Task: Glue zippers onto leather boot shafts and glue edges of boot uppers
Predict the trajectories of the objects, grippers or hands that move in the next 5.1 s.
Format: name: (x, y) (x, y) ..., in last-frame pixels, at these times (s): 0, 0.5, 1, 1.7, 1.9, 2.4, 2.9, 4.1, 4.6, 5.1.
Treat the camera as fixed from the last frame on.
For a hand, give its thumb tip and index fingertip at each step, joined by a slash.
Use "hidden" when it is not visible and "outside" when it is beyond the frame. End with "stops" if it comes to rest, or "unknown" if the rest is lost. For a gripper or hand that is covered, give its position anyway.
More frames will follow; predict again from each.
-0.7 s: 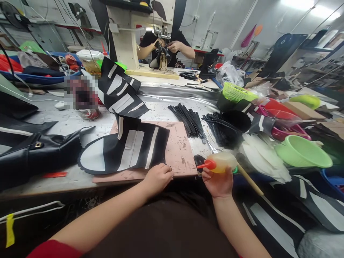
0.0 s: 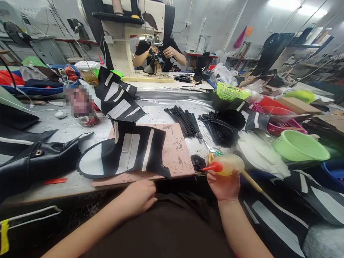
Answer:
glue squeeze bottle with red nozzle: (226, 166) (223, 163) (223, 163) (213, 157) (201, 147) (171, 127) hidden (175, 149) (176, 155) (177, 163)
black boot upper with white toe and strips: (126, 151) (128, 151) (120, 158) (123, 152) (125, 150) (123, 151) (123, 152) (125, 152) stops
left hand: (152, 199)/(150, 202) (136, 166)/(141, 156) (123, 147)/(122, 146) (144, 164)/(149, 154) (145, 166)/(150, 151) (146, 168)/(149, 146) (147, 168)/(149, 146) (146, 174)/(150, 145) stops
right hand: (237, 170)/(223, 160) (232, 167)/(220, 158) (233, 165)/(222, 157) (218, 158)/(210, 152) (202, 148)/(199, 144) (165, 129)/(172, 125) unknown

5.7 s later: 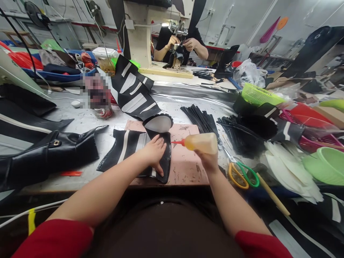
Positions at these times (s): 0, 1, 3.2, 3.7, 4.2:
black boot upper with white toe and strips: (138, 148) hidden (165, 103) stops
black boot upper with white strips: (288, 235) (288, 235) (288, 235) (297, 232) (299, 236)
right hand: (195, 147)/(201, 138) (215, 212)/(206, 207) (320, 210)/(312, 200) outside outside

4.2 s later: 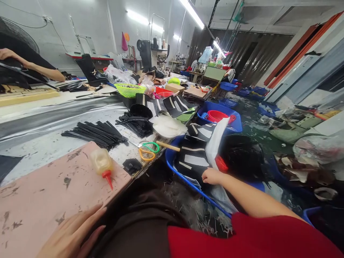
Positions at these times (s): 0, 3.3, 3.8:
black boot upper with white strips: (193, 163) outside outside
white half-moon toe reinforcement piece: hidden (155, 126) (105, 159)
white half-moon toe reinforcement piece: hidden (157, 126) (111, 156)
right hand: (205, 180)/(204, 183) (161, 126)/(161, 128) (110, 167)/(115, 169)

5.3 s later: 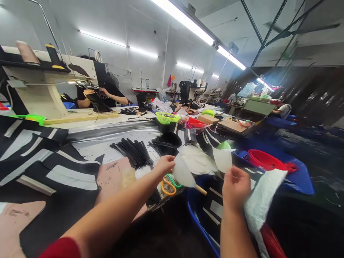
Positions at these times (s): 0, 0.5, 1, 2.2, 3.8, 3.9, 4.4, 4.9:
glue squeeze bottle with red nozzle: (128, 178) (128, 178) (128, 178) (128, 178) (128, 178) (128, 178) (133, 197) (140, 190)
black boot upper with white strips: (62, 186) (62, 186) (62, 186) (62, 186) (73, 205) (70, 207) (36, 229) (41, 234)
white half-moon toe reinforcement piece: (183, 173) (224, 156) (231, 175) outside outside outside hidden hidden
left hand: (174, 167)/(179, 161) (201, 177)/(198, 177) (197, 183)/(193, 185) (37, 245)/(47, 230) outside/(79, 237) outside/(71, 251) (66, 226)/(67, 229) (101, 211)/(98, 211)
right hand: (229, 169)/(230, 169) (201, 183)/(198, 179) (198, 183)/(195, 188) (85, 214)/(89, 218) (74, 257)/(81, 229) (79, 242)/(87, 214) (121, 187)/(139, 174) unknown

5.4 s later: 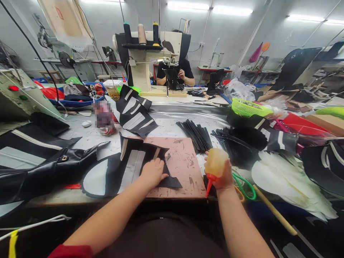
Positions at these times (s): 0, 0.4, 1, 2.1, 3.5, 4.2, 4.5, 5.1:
glue squeeze bottle with red nozzle: (215, 165) (198, 151) (187, 144) (184, 144) (185, 151) (187, 158) (186, 163) (187, 166)
left hand: (165, 175)/(161, 168) (156, 187)/(162, 165) stops
right hand: (224, 157)/(207, 154) (199, 152)/(197, 148) (184, 147)/(188, 143) (178, 147)/(188, 141) (181, 156)/(187, 148) (183, 164)/(187, 156) (183, 170)/(186, 161) (184, 173)/(185, 158)

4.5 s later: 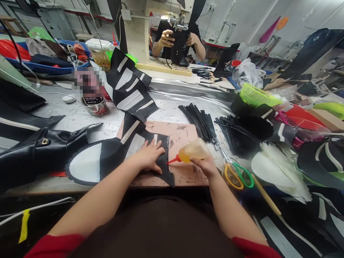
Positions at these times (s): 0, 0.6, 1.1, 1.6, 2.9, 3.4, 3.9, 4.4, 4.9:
glue squeeze bottle with red nozzle: (192, 152) (195, 156) (204, 167) (241, 168) (194, 129) (191, 126) (192, 131) (196, 142) (200, 149)
black boot upper with white strips: (124, 153) (125, 152) (127, 153) (160, 152) (137, 150) stops
left hand: (160, 174)/(163, 153) (160, 175)/(163, 153) (161, 169)/(160, 149) (144, 161)/(152, 164) (165, 166)/(164, 151) (166, 166)/(165, 150) (166, 168)/(165, 151) (165, 168)/(165, 151) (166, 172)/(167, 150)
right hand: (189, 159)/(191, 149) (193, 164)/(192, 146) (208, 168)/(201, 162) (252, 173)/(238, 163) (190, 131)/(195, 126) (185, 130)/(194, 123) (188, 136)/(194, 126) (192, 145)/(193, 139) (196, 155)/(199, 146)

